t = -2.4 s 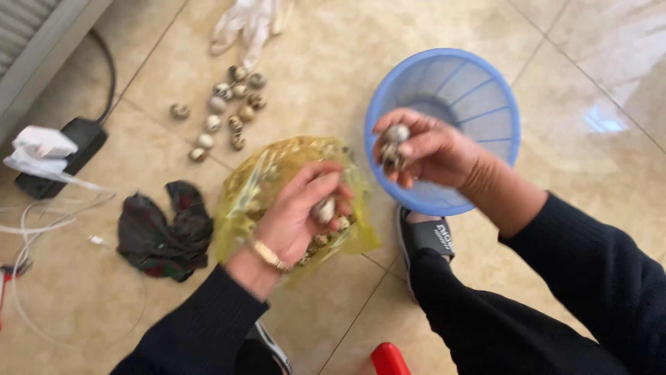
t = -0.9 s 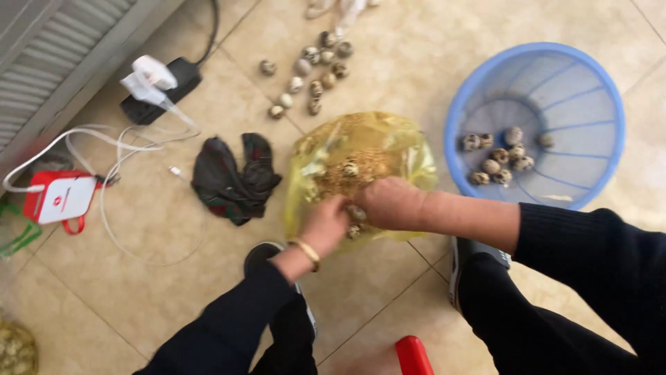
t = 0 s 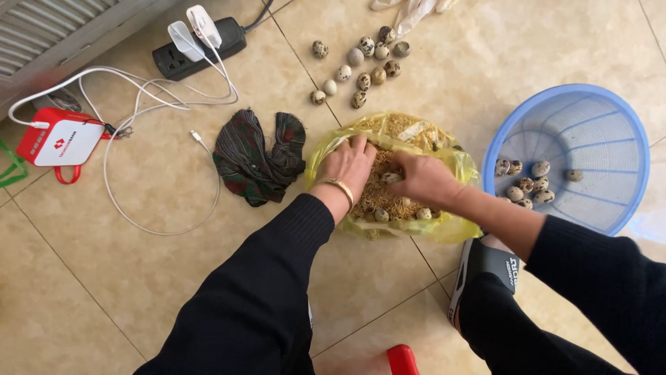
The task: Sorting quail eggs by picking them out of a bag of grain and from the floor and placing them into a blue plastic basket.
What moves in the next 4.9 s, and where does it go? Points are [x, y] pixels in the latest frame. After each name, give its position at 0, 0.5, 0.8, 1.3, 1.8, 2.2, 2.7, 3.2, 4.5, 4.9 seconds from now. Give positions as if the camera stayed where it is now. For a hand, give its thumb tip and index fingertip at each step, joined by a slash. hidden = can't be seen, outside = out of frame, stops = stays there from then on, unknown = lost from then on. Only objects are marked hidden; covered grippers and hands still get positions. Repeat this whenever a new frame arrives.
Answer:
handful of quail eggs: hidden hidden hidden hidden hidden [346, 157] [346, 152] [370, 153] hidden hidden
left hand: [354, 158]/[365, 146] [348, 162]/[362, 153] [343, 164]/[362, 152] [345, 168]/[360, 149] [351, 167]/[362, 146] [361, 145]/[360, 137] [360, 126]/[364, 127] [388, 139]/[394, 126] [515, 165]/[540, 149] [391, 218]/[381, 216]
right hand: [392, 189]/[395, 175] [369, 201]/[363, 195] [362, 208]/[357, 194] [361, 218]/[359, 199] [374, 223]/[372, 204] [356, 202]/[349, 188] [357, 199]/[346, 187] [415, 210]/[400, 202] [556, 167]/[557, 135] [420, 211]/[408, 206]

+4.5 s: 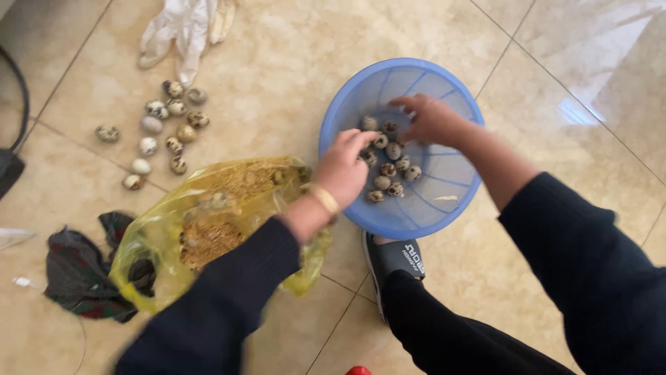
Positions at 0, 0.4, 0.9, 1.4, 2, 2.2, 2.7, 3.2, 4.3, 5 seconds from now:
yellow plastic bag of grain: [219, 227] [219, 227] [249, 230] [243, 232] [231, 237] stops
handful of quail eggs: hidden hidden hidden hidden hidden hidden [262, 269] [259, 270] [243, 271] [226, 276]
handful of quail eggs: hidden hidden hidden hidden hidden hidden [296, 280] [285, 280] [266, 269] [265, 257]
left hand: [349, 163]/[366, 136] [244, 278]/[241, 275] [238, 283]/[240, 280] [246, 267]/[247, 260] [256, 281]/[244, 267] [256, 284]/[245, 271] [265, 277]/[258, 271] [257, 276]/[259, 270] [238, 259]/[241, 255] [224, 262]/[232, 240]
right hand: [401, 139]/[390, 105] [251, 272]/[235, 274] [305, 251]/[312, 239] [305, 273]/[306, 255] [294, 285]/[309, 268] [294, 283]/[305, 268] [278, 272]/[285, 268] [276, 269]/[280, 275] [240, 254]/[246, 254] [248, 259]/[242, 248]

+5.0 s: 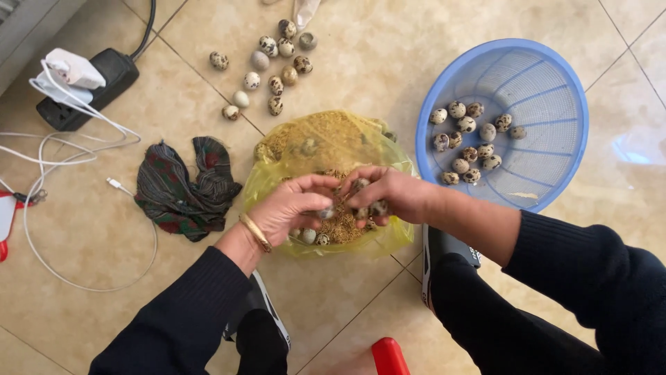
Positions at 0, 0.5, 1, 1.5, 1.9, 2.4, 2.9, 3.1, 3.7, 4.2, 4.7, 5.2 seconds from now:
handful of quail eggs: [324, 211] [345, 226] hidden hidden hidden hidden hidden hidden hidden hidden hidden hidden
handful of quail eggs: [367, 201] [422, 192] [498, 149] [473, 153] hidden hidden hidden hidden hidden hidden hidden hidden
handful of quail eggs: hidden hidden hidden hidden hidden hidden hidden hidden [316, 230] [290, 215] [299, 213] [305, 211]
handful of quail eggs: hidden hidden hidden hidden hidden hidden hidden hidden hidden hidden [365, 225] [371, 209]
left hand: [328, 197]/[333, 181] [354, 208]/[363, 196] [464, 165]/[472, 157] [455, 157]/[452, 161] [407, 164]/[415, 158] [321, 256]/[311, 263] [309, 218]/[311, 217] [308, 218]/[310, 218] [308, 228]/[299, 215] [300, 205]/[303, 194] [292, 209]/[296, 205] [314, 220]/[295, 213]
right hand: [353, 198]/[345, 189] [411, 186]/[399, 173] [486, 149]/[486, 134] [461, 163]/[464, 145] [469, 154]/[471, 127] [339, 232]/[340, 222] [336, 242]/[331, 224] [338, 243]/[329, 225] [335, 235]/[329, 224] [327, 234]/[311, 231] [354, 239]/[345, 227] [362, 224]/[360, 206]

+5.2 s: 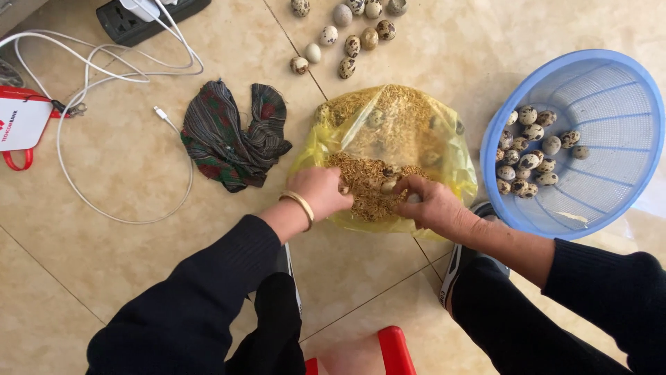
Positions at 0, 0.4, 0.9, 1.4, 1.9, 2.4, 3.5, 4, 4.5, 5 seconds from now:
handful of quail eggs: [343, 187] [344, 191] [344, 190] [343, 191] [504, 173] [519, 111] hidden hidden hidden hidden
handful of quail eggs: [411, 198] [410, 196] [384, 194] [384, 199] [564, 136] [550, 105] hidden hidden hidden hidden
handful of quail eggs: hidden hidden hidden hidden hidden hidden hidden hidden [377, 206] [369, 184]
left hand: [351, 198]/[331, 187] [355, 181]/[358, 180] [356, 177]/[352, 173] [362, 169]/[355, 180] [513, 197]/[503, 183] [518, 138]/[519, 134] [353, 159]/[356, 153] [372, 178]/[372, 175] [376, 214]/[374, 197] [353, 162]/[353, 152]
right hand: [400, 211]/[400, 193] [399, 209]/[397, 192] [394, 196]/[389, 189] [390, 205]/[386, 193] [554, 148]/[554, 134] [541, 111]/[549, 102] [399, 176]/[402, 164] [411, 183]/[411, 175] [405, 166]/[413, 170] [401, 170]/[410, 177]

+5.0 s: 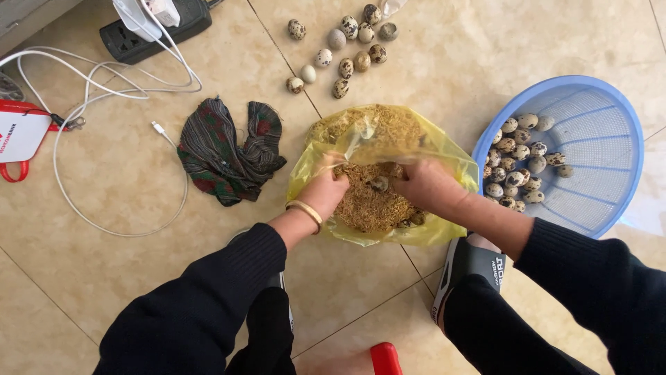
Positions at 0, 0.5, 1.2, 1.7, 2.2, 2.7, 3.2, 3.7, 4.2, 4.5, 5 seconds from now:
handful of quail eggs: [359, 197] [351, 175] [345, 181] [341, 186] [321, 192] [318, 201] [362, 201] hidden hidden hidden hidden
handful of quail eggs: hidden hidden [396, 201] [389, 186] [358, 189] [389, 197] [429, 207] [550, 140] [556, 129] hidden hidden
left hand: [344, 176]/[344, 166] [350, 181]/[347, 175] [352, 187]/[346, 188] [346, 190]/[340, 183] [333, 173]/[334, 176] [340, 173]/[331, 184] [383, 198]/[383, 192] [519, 158]/[526, 151] [520, 154]/[525, 148] [430, 225]/[430, 216] [334, 119]/[336, 86]
right hand: [390, 184]/[398, 191] [384, 190]/[383, 185] [384, 181]/[377, 189] [379, 201]/[375, 182] [369, 190]/[362, 181] [362, 187]/[356, 179] [423, 213]/[415, 190] [536, 140]/[547, 128] [542, 141]/[558, 119] [503, 181]/[496, 169] [376, 125]/[374, 126]

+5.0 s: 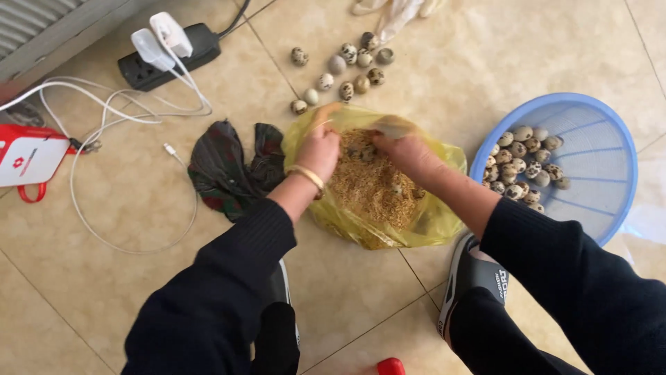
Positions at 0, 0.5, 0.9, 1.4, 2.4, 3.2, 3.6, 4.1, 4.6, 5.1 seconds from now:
handful of quail eggs: hidden hidden hidden hidden hidden hidden hidden [350, 198] [353, 188] [531, 166]
handful of quail eggs: hidden hidden hidden hidden hidden hidden [370, 204] [375, 197] [390, 197] [551, 167]
left hand: [336, 136]/[338, 106] [333, 155]/[337, 143] [342, 162]/[345, 153] [347, 180]/[348, 165] [349, 191]/[353, 182] [349, 195]/[360, 183] [347, 196]/[354, 183] [364, 190]/[363, 186] [370, 172]/[367, 176] [535, 182]/[541, 169]
right hand: [376, 141]/[375, 142] [358, 156]/[361, 141] [369, 167]/[370, 163] [369, 173]/[365, 171] [378, 215]/[371, 198] [382, 213]/[372, 200] [379, 208]/[370, 196] [365, 206]/[365, 184] [387, 203]/[382, 184] [542, 165]/[546, 147]

